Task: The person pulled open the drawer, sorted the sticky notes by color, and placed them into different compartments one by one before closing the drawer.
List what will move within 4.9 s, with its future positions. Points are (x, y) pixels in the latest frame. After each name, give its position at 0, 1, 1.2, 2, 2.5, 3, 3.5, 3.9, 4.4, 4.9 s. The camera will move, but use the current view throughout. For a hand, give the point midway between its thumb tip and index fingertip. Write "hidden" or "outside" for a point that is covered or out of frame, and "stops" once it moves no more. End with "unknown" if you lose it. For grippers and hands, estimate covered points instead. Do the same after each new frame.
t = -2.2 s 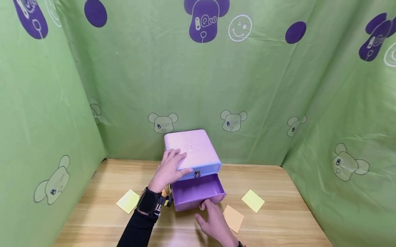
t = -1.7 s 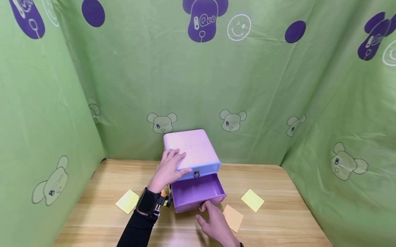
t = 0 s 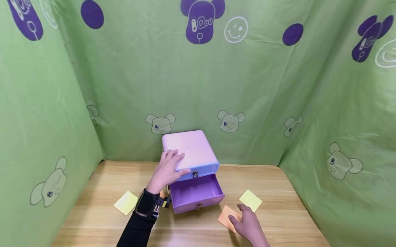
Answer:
right hand: (243, 209) (236, 219) (237, 218) (239, 221) stops

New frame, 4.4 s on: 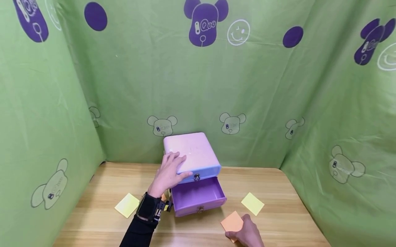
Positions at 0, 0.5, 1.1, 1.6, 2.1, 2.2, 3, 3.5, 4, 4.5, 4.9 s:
orange sticky note pad: (233, 224) (232, 224) (233, 227) (233, 225) (239, 212) (240, 210) (237, 195) (225, 188) (212, 186) (201, 188) (199, 189)
right hand: (242, 227) (241, 227) (243, 223) (246, 219) (254, 208) (255, 206) (252, 191) (240, 183) (227, 182) (216, 183) (215, 184)

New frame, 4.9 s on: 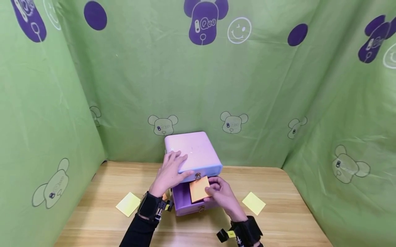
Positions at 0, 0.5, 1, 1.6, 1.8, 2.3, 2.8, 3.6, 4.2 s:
orange sticky note pad: (200, 189) (200, 190) (199, 191) (199, 192) (198, 192) (197, 193) (197, 194) stops
right hand: (216, 184) (216, 184) (214, 188) (212, 190) (212, 192) (210, 194) (208, 196) (208, 198) (218, 181)

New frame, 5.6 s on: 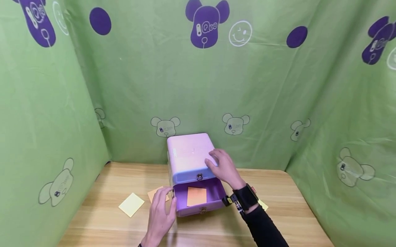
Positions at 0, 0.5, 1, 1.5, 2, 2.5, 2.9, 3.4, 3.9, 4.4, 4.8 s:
orange sticky note pad: (157, 195) (157, 195) (157, 195) (160, 194) (163, 195) (162, 195) (163, 195) (163, 195) (162, 198) stops
left hand: (184, 192) (184, 200) (180, 202) (173, 196) (171, 192) (170, 191) (171, 192) (171, 194) (169, 199) stops

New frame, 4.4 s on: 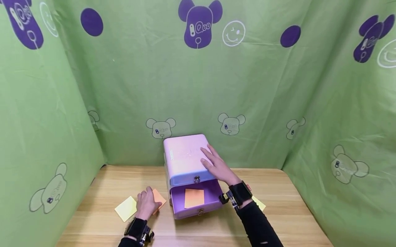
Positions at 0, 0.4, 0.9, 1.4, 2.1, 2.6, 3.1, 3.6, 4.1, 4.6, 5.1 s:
orange sticky note pad: (157, 200) (157, 203) (158, 206) (155, 205) (147, 200) (145, 196) (154, 194) (163, 192) (172, 193) (181, 193) (187, 192)
left hand: (166, 197) (167, 200) (162, 198) (159, 200) (149, 196) (148, 193) (156, 190) (165, 188) (174, 189) (184, 189) (190, 190)

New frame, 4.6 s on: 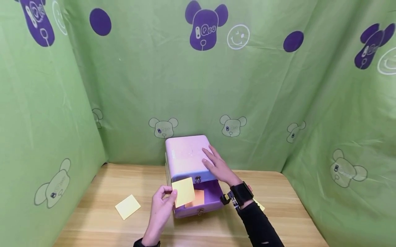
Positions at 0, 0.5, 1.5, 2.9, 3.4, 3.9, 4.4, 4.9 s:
orange sticky note pad: (183, 192) (188, 192) (197, 194) stops
left hand: (186, 189) (192, 189) (201, 192) (202, 193) (202, 196) (204, 193) (204, 192) (206, 190)

